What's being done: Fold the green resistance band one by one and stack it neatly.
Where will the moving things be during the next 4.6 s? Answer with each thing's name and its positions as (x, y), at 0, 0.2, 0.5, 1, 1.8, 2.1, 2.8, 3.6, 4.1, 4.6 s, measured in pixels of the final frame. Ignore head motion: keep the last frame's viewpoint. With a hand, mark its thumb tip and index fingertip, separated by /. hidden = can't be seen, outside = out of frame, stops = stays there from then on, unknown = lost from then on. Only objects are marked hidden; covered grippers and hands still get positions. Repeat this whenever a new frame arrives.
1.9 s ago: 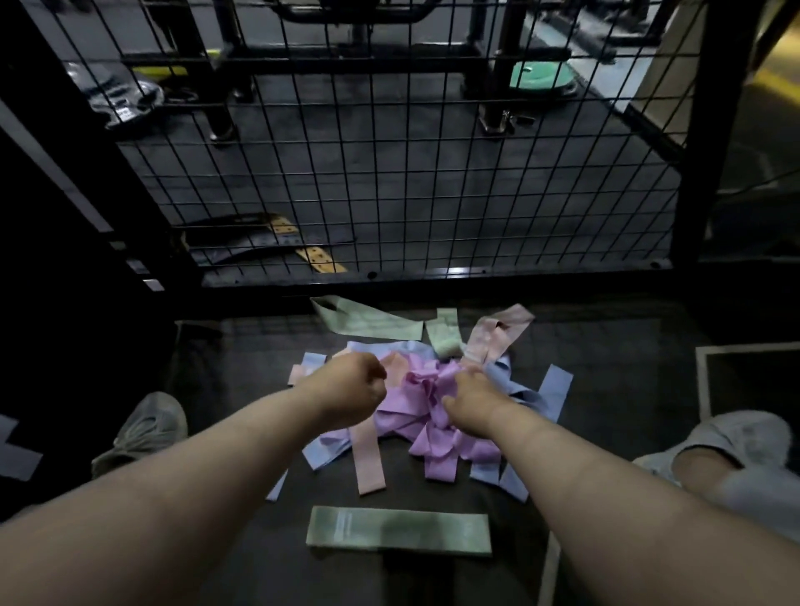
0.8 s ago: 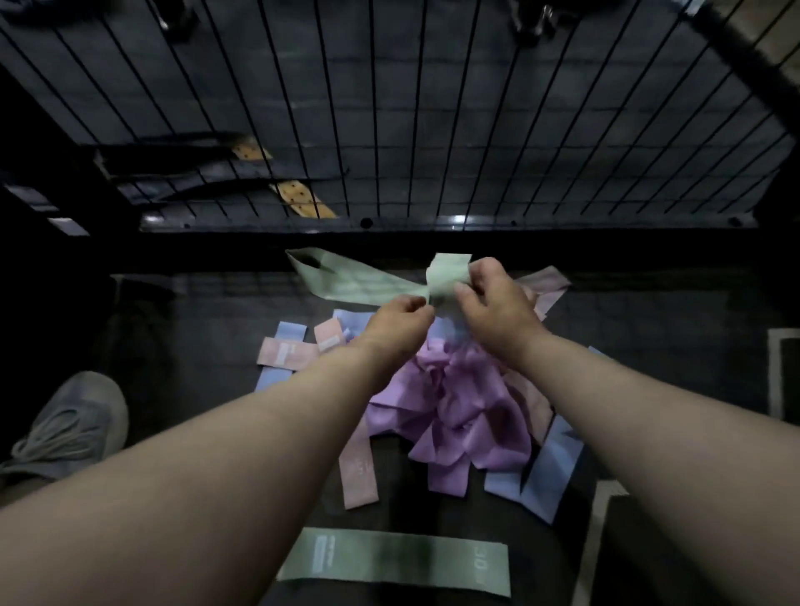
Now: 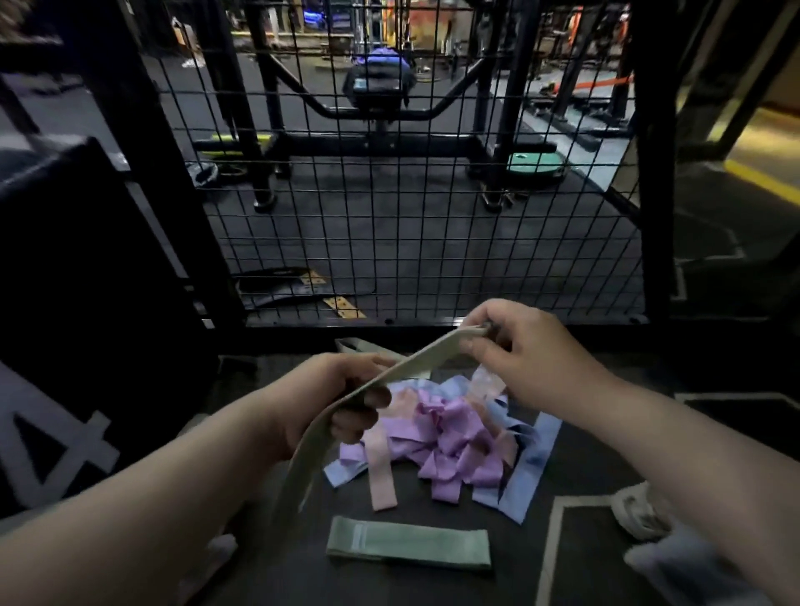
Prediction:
green resistance band: (369, 387) (411, 397) (434, 403) (494, 361) (455, 359) (463, 344) (453, 367) (414, 513) (414, 541) (414, 543)
left hand: (388, 377)/(410, 380) (425, 429)/(436, 416) (423, 421)/(446, 418) (395, 430)/(396, 417) (340, 384)/(359, 372) (350, 361)/(357, 353) (335, 361)/(335, 328) (324, 487)/(331, 487) (335, 525)/(341, 514) (345, 528)/(329, 503)
right hand: (463, 341)/(461, 341) (471, 358)/(466, 357) (484, 347)/(474, 354) (600, 289)/(590, 294) (571, 302)/(563, 310) (558, 325)/(570, 311) (549, 351)/(548, 329) (496, 506)/(500, 493) (493, 542)/(490, 533) (472, 543)/(488, 511)

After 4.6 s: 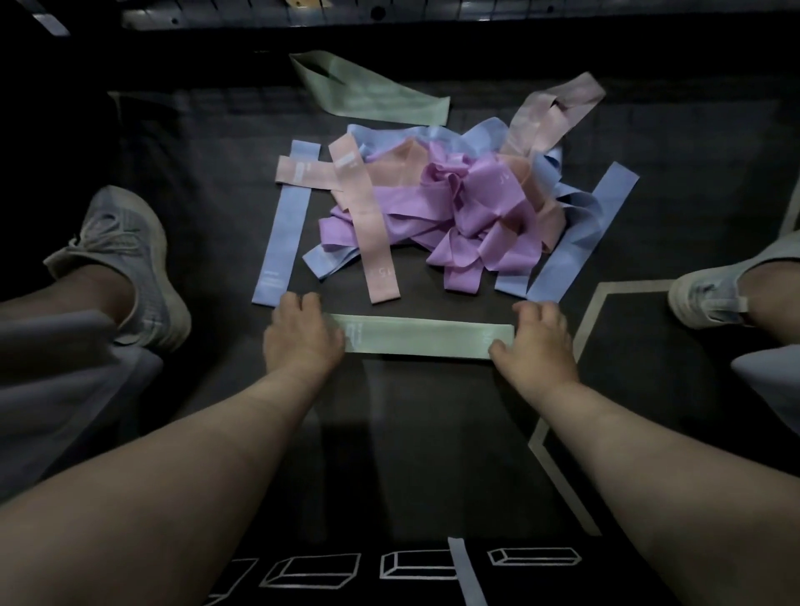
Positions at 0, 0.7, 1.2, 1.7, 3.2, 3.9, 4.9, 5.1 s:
green resistance band: (370, 95) (370, 95) (370, 95) (370, 95) (366, 85) outside (449, 99) (528, 93)
left hand: (338, 327)/(315, 300) (368, 349)/(368, 312) (365, 336)/(343, 291) (324, 322)/(322, 328) (400, 109)/(397, 104) outside (420, 186)/(452, 73) (472, 293)/(442, 129)
right hand: (494, 340)/(517, 305) (458, 362)/(456, 311) (450, 348)/(467, 304) (498, 333)/(519, 327) (430, 109)/(444, 102) outside outside outside

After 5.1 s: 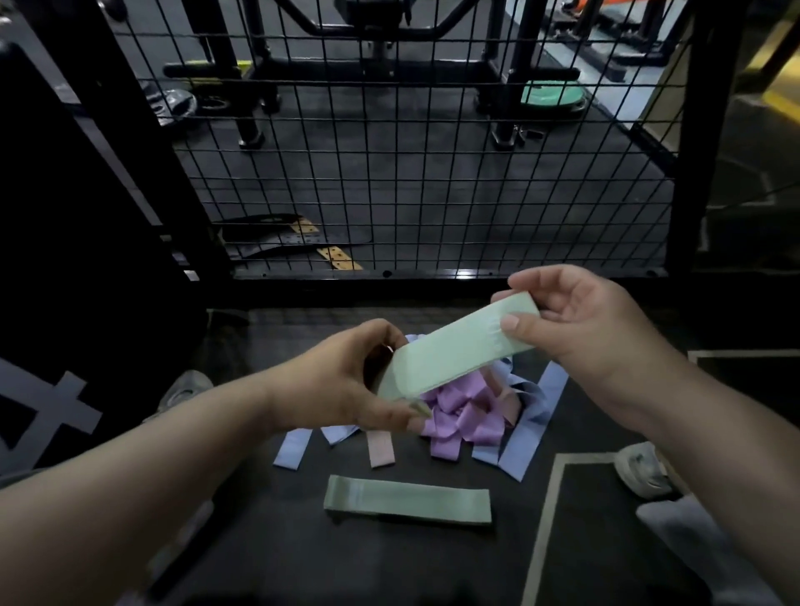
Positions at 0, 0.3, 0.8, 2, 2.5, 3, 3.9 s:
green resistance band: (431, 360) (431, 359) (480, 320) (401, 416) (394, 412) (411, 488) (412, 492)
left hand: (418, 426)/(408, 365) (412, 404)/(399, 389) (351, 333)/(344, 320) (359, 292)/(361, 278) (289, 371)/(295, 362) (325, 471)/(320, 468) (340, 476)/(333, 473)
right hand: (505, 324)/(511, 286) (558, 287)/(578, 255) (609, 286)/(621, 250) (419, 487)/(406, 462) (488, 426)/(492, 425) (486, 487)/(487, 494) (480, 503)/(496, 498)

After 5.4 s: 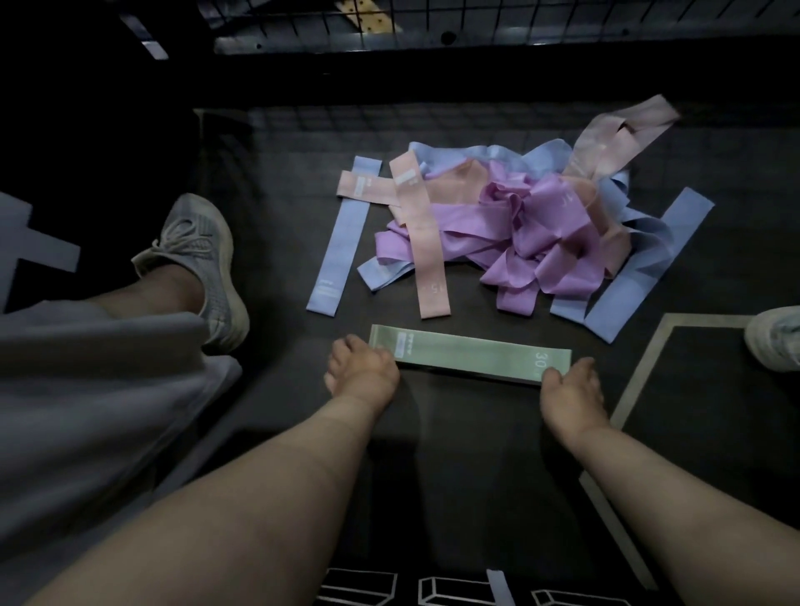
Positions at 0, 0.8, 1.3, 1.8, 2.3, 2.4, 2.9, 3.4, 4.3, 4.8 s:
left hand: (374, 348)/(350, 340) (390, 345)/(377, 347) (388, 351)/(373, 339) (379, 328)/(363, 331) (422, 340)/(389, 294) (428, 377)/(434, 312) (422, 361)/(423, 328) (422, 357)/(428, 330) (439, 368)/(445, 318) (418, 448)/(420, 377)
right hand: (553, 368)/(592, 360) (540, 355)/(556, 364) (538, 361)/(543, 364) (555, 345)/(574, 361) (524, 358)/(558, 320) (500, 387)/(510, 328) (498, 378)/(497, 343) (507, 371)/(498, 344) (498, 388)/(501, 349) (571, 484)/(568, 407)

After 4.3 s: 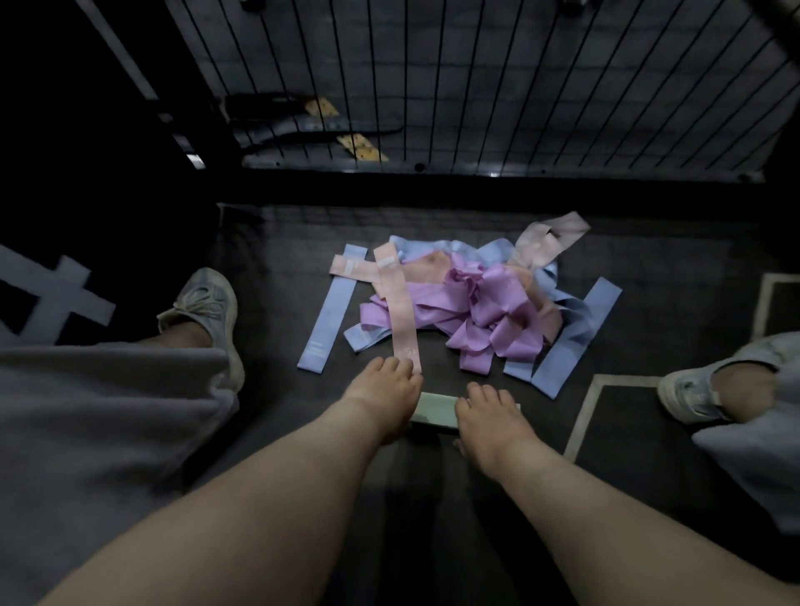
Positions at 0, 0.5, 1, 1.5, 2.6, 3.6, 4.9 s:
stack of green resistance bands: (436, 411) (436, 411) (436, 411) (436, 411) (421, 408) (483, 414) (494, 413)
left hand: (410, 411)/(415, 370) (391, 461)/(394, 405) (410, 513)/(401, 444) (409, 453)/(407, 406) (383, 387)/(344, 369) (479, 401)/(449, 387) (483, 424)/(479, 383)
right hand: (458, 429)/(461, 398) (508, 489)/(505, 431) (512, 502)/(496, 445) (461, 447)/(466, 401) (437, 411)/(444, 397) (500, 417)/(521, 419) (507, 405)/(527, 407)

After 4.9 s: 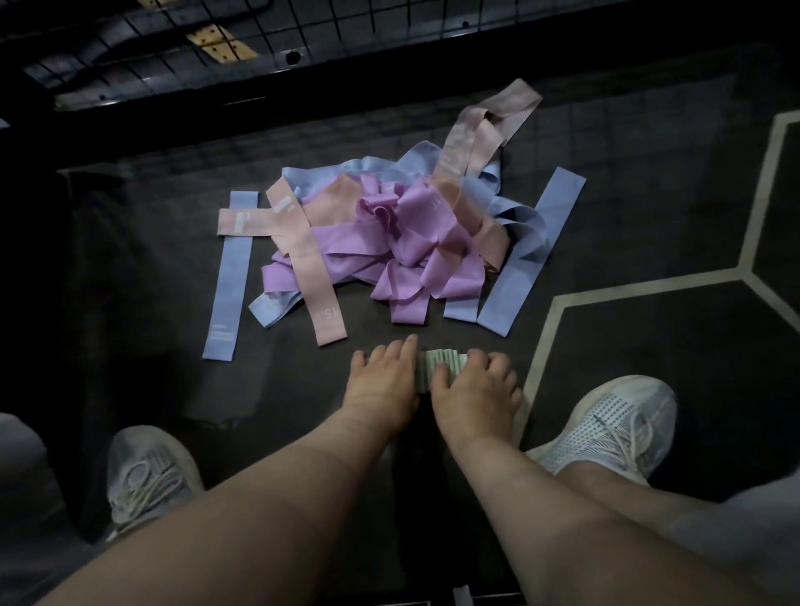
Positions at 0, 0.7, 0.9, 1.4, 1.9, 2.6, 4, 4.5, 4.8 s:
stack of green resistance bands: (434, 369) (440, 375) (444, 373) (420, 378) (419, 376) (349, 363) (224, 123) (240, 146) (235, 142)
left hand: (420, 387)/(413, 337) (430, 393)/(434, 344) (442, 388)/(440, 334) (378, 363)/(361, 350) (403, 379)/(376, 369) (313, 360)/(323, 336) (200, 132)/(205, 138) (218, 147)/(207, 148) (218, 135)/(211, 151)
right hand: (443, 362)/(470, 355) (479, 352)/(479, 370) (437, 359)/(474, 363) (441, 362)/(466, 362) (431, 378)/(467, 364) (371, 394)/(367, 336) (232, 129)/(246, 127) (248, 139)/(278, 130) (220, 130)/(279, 129)

